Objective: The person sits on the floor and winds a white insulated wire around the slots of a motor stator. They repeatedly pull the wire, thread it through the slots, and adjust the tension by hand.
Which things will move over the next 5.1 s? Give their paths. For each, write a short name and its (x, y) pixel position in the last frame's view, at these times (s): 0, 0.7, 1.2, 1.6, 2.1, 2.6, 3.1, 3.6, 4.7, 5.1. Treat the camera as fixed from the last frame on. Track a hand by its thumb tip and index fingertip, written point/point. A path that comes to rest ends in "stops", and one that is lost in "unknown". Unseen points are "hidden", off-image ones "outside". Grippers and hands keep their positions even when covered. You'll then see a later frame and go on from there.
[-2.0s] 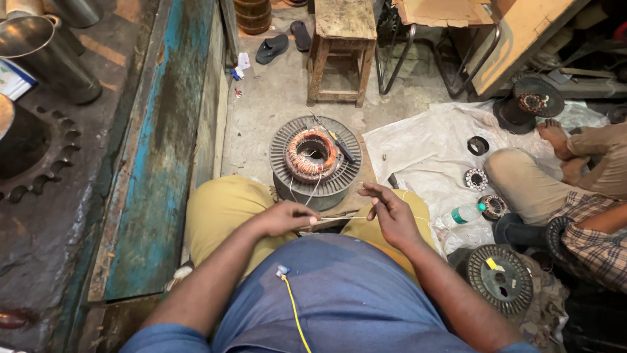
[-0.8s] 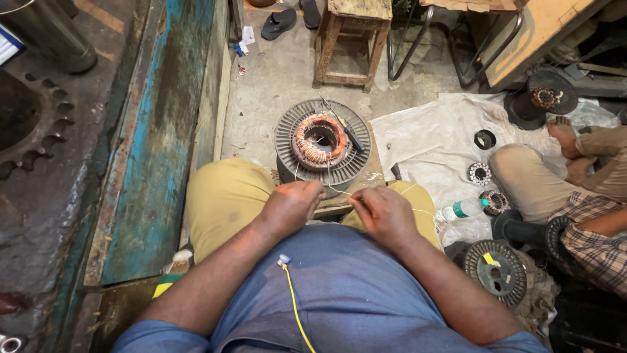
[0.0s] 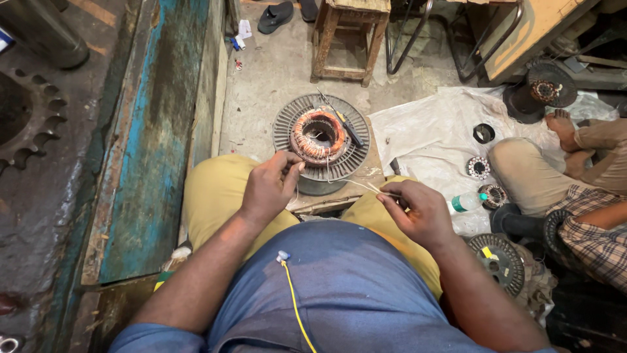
thin white wire: (362, 185) (377, 195) (379, 196) (377, 195) (375, 196) (376, 195) (375, 194) (374, 194) (376, 197) (380, 196)
right hand: (381, 198)/(386, 192) (408, 188)/(412, 183) (411, 182)/(414, 176) (408, 184)/(410, 178) (405, 186)/(406, 181) (404, 186)/(405, 180) (402, 187)/(402, 181) (400, 187)/(399, 182) (410, 193)/(410, 176) (458, 185)/(471, 166)

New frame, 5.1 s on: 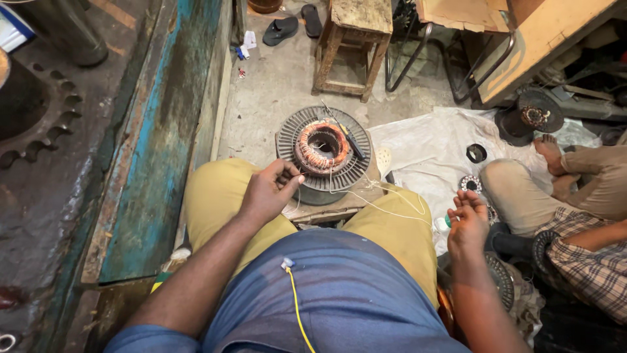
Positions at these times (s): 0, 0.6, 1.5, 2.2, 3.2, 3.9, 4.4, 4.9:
thin white wire: (380, 208) (381, 213) (355, 197) (354, 192) (349, 193) (344, 196) (342, 196) (348, 189)
left hand: (301, 179)/(295, 176) (313, 189)/(306, 186) (342, 200)/(337, 192) (335, 201)/(327, 199) (331, 202)/(321, 199) (332, 206)/(322, 203) (331, 202)/(321, 201) (330, 199)/(320, 198)
right hand: (455, 201)/(468, 183) (465, 226)/(450, 192) (365, 205)/(365, 196) (359, 205)/(358, 195) (358, 199)/(359, 194) (352, 192)/(353, 185) stops

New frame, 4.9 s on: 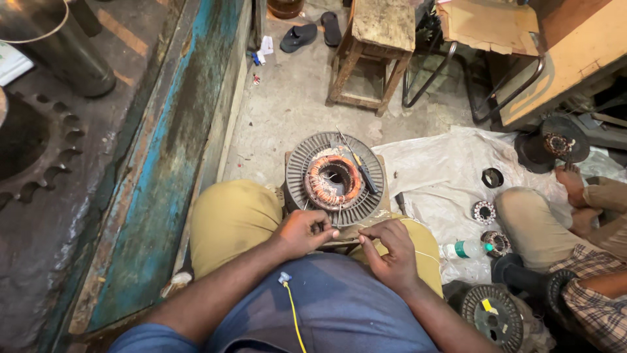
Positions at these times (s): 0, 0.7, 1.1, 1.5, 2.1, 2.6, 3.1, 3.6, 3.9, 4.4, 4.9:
left hand: (336, 235)/(326, 231) (336, 236)/(324, 229) (342, 216)/(332, 206) (335, 202)/(321, 157) (336, 213)/(323, 157) stops

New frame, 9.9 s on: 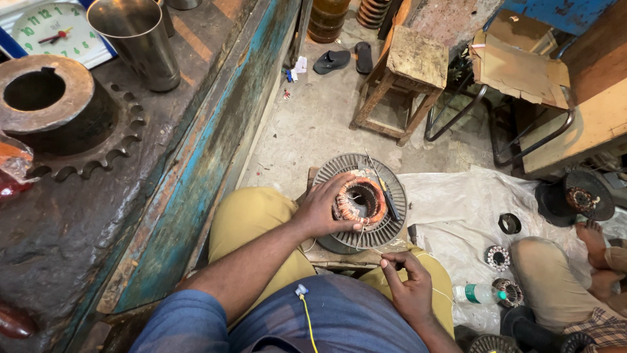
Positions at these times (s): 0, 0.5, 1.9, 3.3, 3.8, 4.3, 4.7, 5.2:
copper-wound motor stator: (360, 203) (359, 201) (359, 199) (359, 203) (359, 203) (359, 203) (358, 204) (364, 219)
thin white wire: (382, 251) (382, 250) (381, 253) (380, 259) (383, 262) (397, 265) (400, 263) (406, 266)
left hand: (359, 229)/(351, 173) (360, 228)/(350, 172) (357, 220)/(349, 169) (356, 260)/(351, 252) (357, 244)/(351, 238) (348, 247)/(348, 217) (359, 225)/(350, 161) (358, 255)/(366, 191)
right hand: (383, 263)/(385, 256) (384, 262)/(385, 256) (385, 269)/(386, 262) (384, 280)/(386, 275) (387, 282)/(391, 277) (411, 277)/(416, 274) (402, 286)/(405, 280) (405, 285)/(408, 279)

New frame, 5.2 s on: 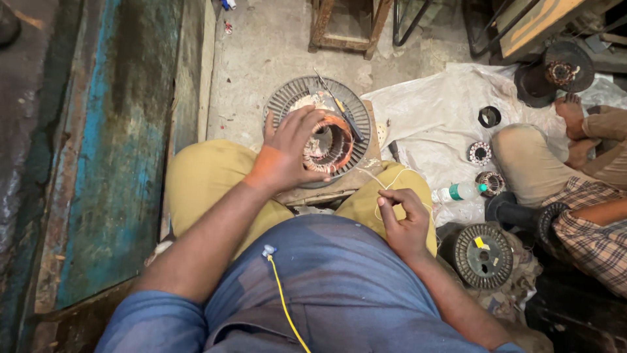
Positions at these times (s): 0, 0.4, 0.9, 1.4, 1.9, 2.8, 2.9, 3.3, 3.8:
copper-wound motor stator: (323, 144) (330, 157) (329, 157) (330, 156) (331, 156) stops
thin white wire: (378, 181) (379, 183) (374, 179) (375, 180) (375, 180) (374, 182) (374, 181) (365, 175) (412, 205)
left hand: (327, 182)/(320, 113) (330, 193)/(333, 143) stops
right hand: (380, 199)/(382, 193) (378, 200)/(380, 195) (369, 198)/(368, 192) (369, 203)/(368, 197) (369, 201)/(368, 195) (367, 203)/(365, 195) (367, 202)/(365, 195) (361, 199)/(354, 187) (344, 179)/(340, 167)

